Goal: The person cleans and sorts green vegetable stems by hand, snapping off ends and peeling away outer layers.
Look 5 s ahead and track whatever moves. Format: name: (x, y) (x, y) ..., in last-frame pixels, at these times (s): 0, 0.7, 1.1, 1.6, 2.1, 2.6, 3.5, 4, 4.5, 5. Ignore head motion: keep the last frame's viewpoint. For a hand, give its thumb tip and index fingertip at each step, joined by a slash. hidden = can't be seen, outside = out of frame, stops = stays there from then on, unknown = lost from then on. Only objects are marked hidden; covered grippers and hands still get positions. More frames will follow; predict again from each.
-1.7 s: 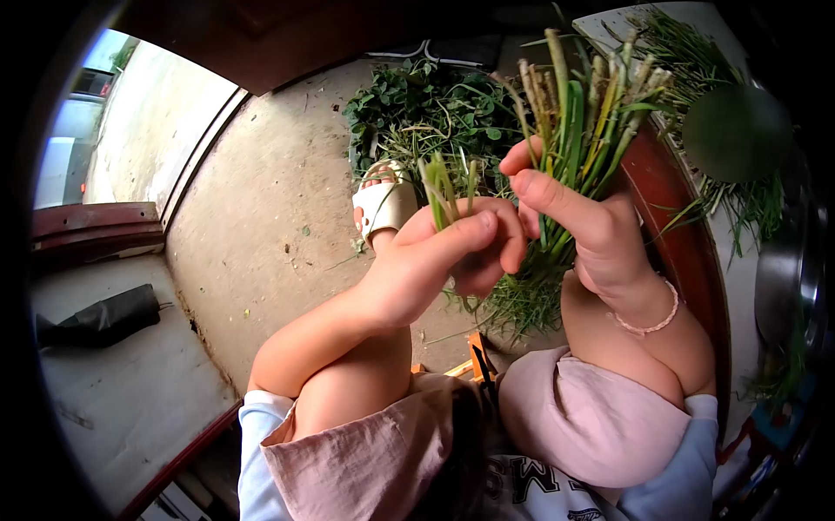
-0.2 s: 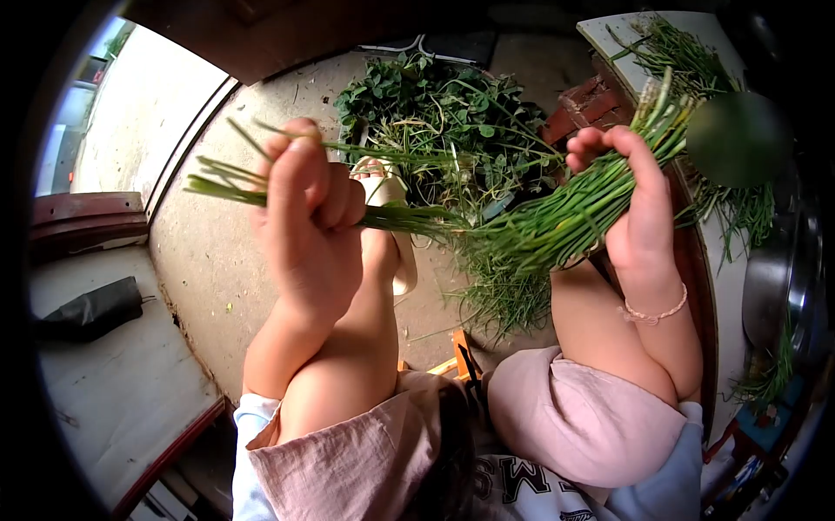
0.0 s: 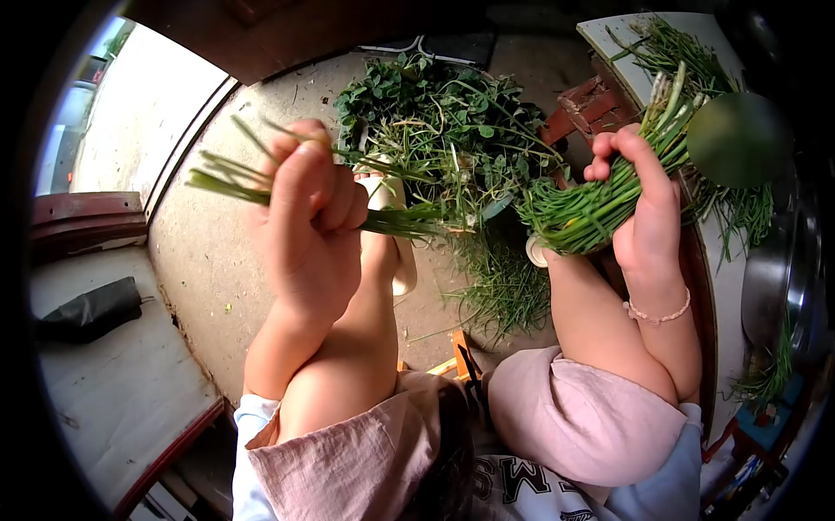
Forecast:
large bunch of untrimmed green stems: (613, 193) (568, 196) (570, 193) (601, 187) (616, 183) (627, 168) (590, 196) stops
small bunch of cleaned green stems: (307, 202) (372, 200) (368, 205) (386, 207) (394, 209) (381, 210) (393, 223) (390, 218) (387, 217) (398, 231)
left hand: (307, 148)/(317, 139) (479, 215)/(472, 191) (476, 218)/(465, 212) (478, 216)/(467, 221) (483, 222)/(472, 233) (464, 225)/(456, 233) (485, 229)/(481, 245) (474, 217)/(472, 243) (467, 211)/(465, 242) (475, 225)/(468, 244)
right hand: (623, 134)/(617, 139) (496, 238)/(490, 219) (509, 220)/(500, 220) (520, 198)/(519, 193) (540, 179)/(543, 178) (605, 122)/(598, 125) (507, 214)/(501, 205) (502, 217)/(495, 204) (506, 215)/(504, 207) (510, 225)/(508, 202)

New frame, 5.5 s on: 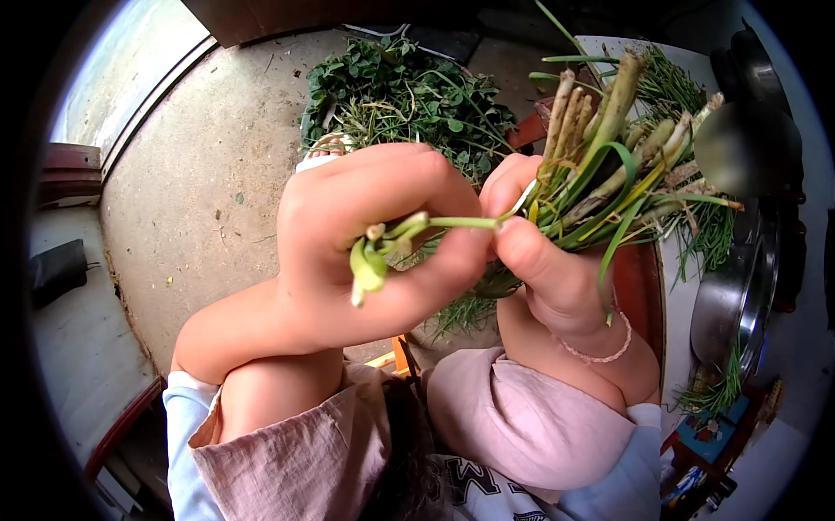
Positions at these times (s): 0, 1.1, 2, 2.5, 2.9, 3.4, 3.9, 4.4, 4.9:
large bunch of untrimmed green stems: (587, 206) (607, 196) (595, 204) (595, 209) (595, 213) (584, 213) (584, 214) (598, 208) (599, 214)
small bunch of cleaned green stems: (381, 247) (351, 173) (395, 244) (395, 248) (398, 255) (412, 237) (402, 216) (385, 202) (408, 220)
left hand: (480, 242)/(452, 226) (433, 168)/(428, 190) (481, 222)/(463, 219) (484, 223)/(454, 225) (491, 227)/(454, 232) (466, 234)/(454, 235) (459, 224)/(449, 249) (452, 209)/(438, 242) (487, 233)/(460, 248)
right hand: (491, 231)/(494, 197) (592, 157)/(588, 149) (500, 205)/(497, 193) (502, 231)/(506, 189) (503, 238)/(510, 194) (510, 235)/(506, 212) (502, 238)/(489, 204) (529, 181)/(526, 196) (522, 216)/(509, 204)

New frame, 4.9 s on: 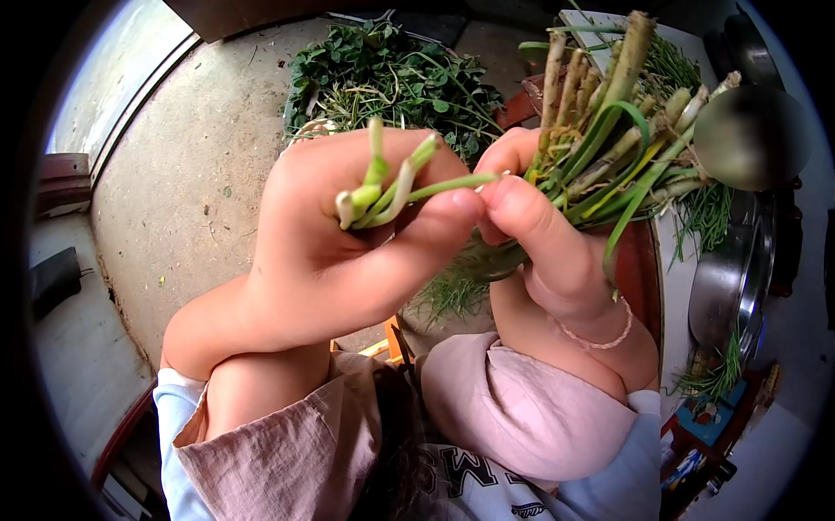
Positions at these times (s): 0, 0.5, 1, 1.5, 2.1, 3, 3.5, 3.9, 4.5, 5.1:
large bunch of untrimmed green stems: (590, 180) (593, 184) (598, 185) (612, 184) (623, 163) (576, 199) (534, 175) (537, 179) (543, 185) (534, 192)
small bunch of cleaned green stems: (376, 193) (354, 185) (356, 198) (374, 191) (418, 208) (308, 99) (352, 125) (339, 121) (336, 132) (259, 71)
left hand: (463, 202)/(436, 222) (441, 195)/(418, 232) (448, 204)/(422, 241) (467, 197)/(467, 229) (487, 227)/(477, 266) (336, 39)/(343, 92) (471, 171)/(460, 171) (459, 140)/(453, 151) (473, 162)/(461, 151) (348, 44)/(340, 57)
right hand: (503, 183)/(489, 172) (523, 161)/(498, 159) (630, 100)/(606, 154) (502, 191)/(497, 167) (529, 164)/(507, 176) (551, 230)/(491, 197) (488, 187)/(452, 160) (486, 187)/(480, 156) (493, 186)/(472, 168) (494, 199)/(474, 185)

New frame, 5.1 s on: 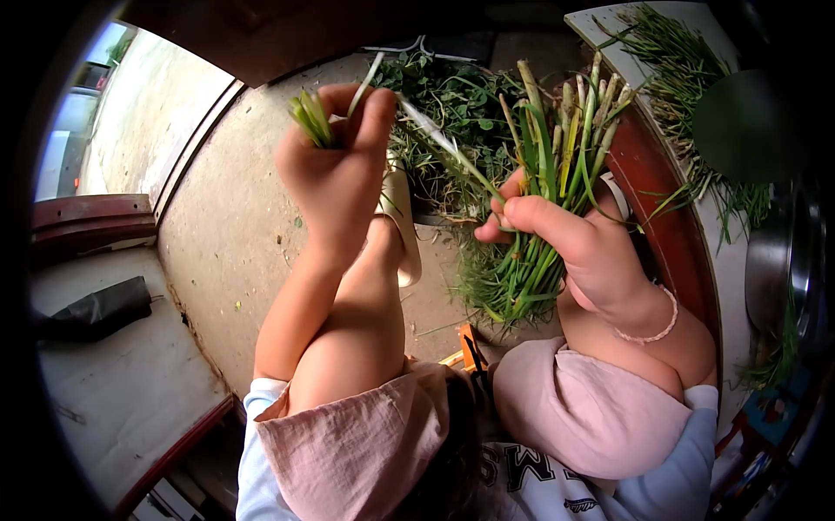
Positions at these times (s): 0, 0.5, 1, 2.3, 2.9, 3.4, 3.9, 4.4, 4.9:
large bunch of untrimmed green stems: (551, 193) (554, 181) (532, 178) (549, 198) (549, 184) (543, 180) (553, 183) (545, 184) (553, 184)
small bunch of cleaned green stems: (317, 125) (295, 132) (378, 162) (321, 156) (372, 196) (381, 170) (359, 169) (375, 176) (379, 182)
left hand: (382, 95)/(378, 106) (366, 102)/(363, 115) (468, 153)/(498, 133) (258, 107)/(278, 100) (349, 116)/(381, 104) (480, 177)/(478, 179) (442, 159)/(449, 154) (470, 186)/(469, 181) (463, 177)/(462, 183)
right hand: (516, 203)/(502, 194) (531, 192)/(511, 189) (504, 192)/(481, 197) (547, 141)/(535, 157) (530, 212)/(501, 196) (495, 208)/(482, 203) (506, 202)/(495, 186) (502, 203)/(489, 184) (501, 191)/(491, 180)

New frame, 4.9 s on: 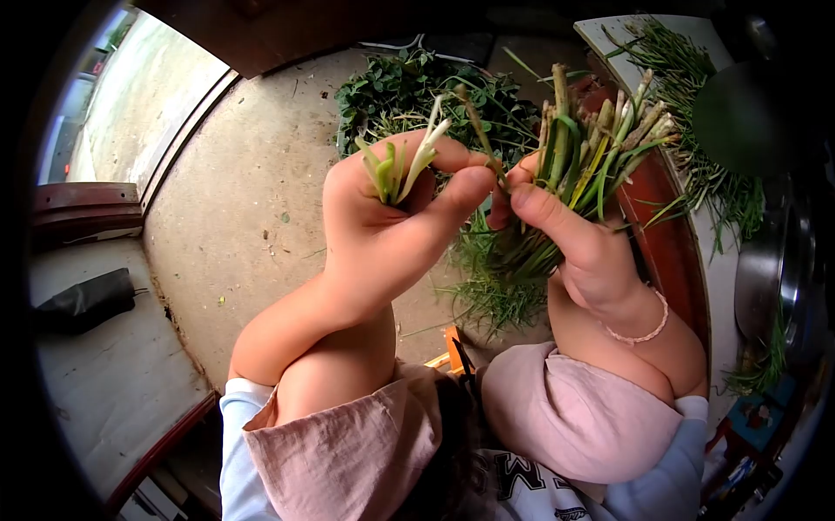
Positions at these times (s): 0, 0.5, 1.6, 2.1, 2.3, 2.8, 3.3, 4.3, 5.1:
large bunch of untrimmed green stems: (569, 189) (563, 192) (558, 198) (564, 195) (565, 196) (563, 190) (549, 187) (565, 196) (562, 196)
small bunch of cleaned green stems: (391, 176) (354, 156) (367, 182) (390, 184) (401, 195) (285, 135) (372, 166) (383, 160) (272, 169)
left hand: (481, 176)/(480, 183) (411, 134)/(399, 155) (478, 184)/(474, 168) (476, 169)/(478, 180) (477, 166)/(470, 178) (334, 96)/(337, 89) (469, 163)/(469, 144) (330, 86)/(358, 108) (216, 132)/(271, 84)
right hand: (517, 193)/(506, 181) (520, 205)/(511, 195) (507, 222)/(491, 215) (520, 213)/(496, 218) (528, 204)/(506, 237) (526, 206)/(521, 241) (514, 189)/(507, 237) (544, 165)/(533, 186) (547, 171)/(540, 184)

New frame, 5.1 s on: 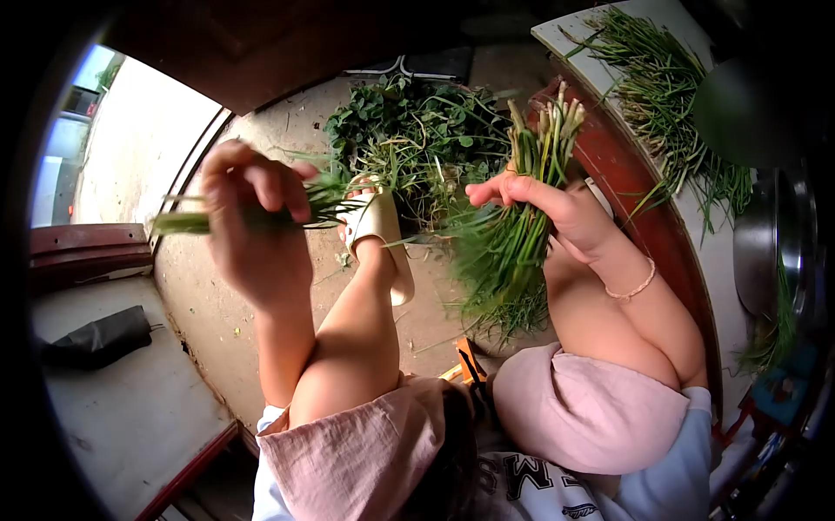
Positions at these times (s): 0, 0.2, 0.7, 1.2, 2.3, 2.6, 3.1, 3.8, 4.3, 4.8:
large bunch of untrimmed green stems: (528, 202) (520, 198) (506, 218) (517, 201) (532, 200) (564, 193) (544, 203) (525, 211) (533, 217) (528, 218)
small bunch of cleaned green stems: (261, 215) (304, 209) (376, 192) (333, 196) (348, 216) (340, 216) (352, 219) (331, 227) (269, 177) (335, 215)
left hand: (213, 190)/(250, 146) (341, 167)/(360, 154) (465, 214)/(457, 203) (392, 180)/(399, 168) (439, 209)/(436, 197) (431, 214)/(422, 201) (454, 228)/(451, 226) (417, 208)/(409, 211) (319, 147)/(318, 158) (438, 218)/(435, 200)
right hand: (510, 181)/(506, 194) (499, 196)/(490, 217) (472, 256)/(448, 239) (480, 221)/(468, 214) (495, 206)/(482, 209) (518, 180)/(518, 198) (464, 241)/(463, 213) (468, 236)/(465, 234) (483, 254)/(481, 238) (470, 257)/(458, 224)

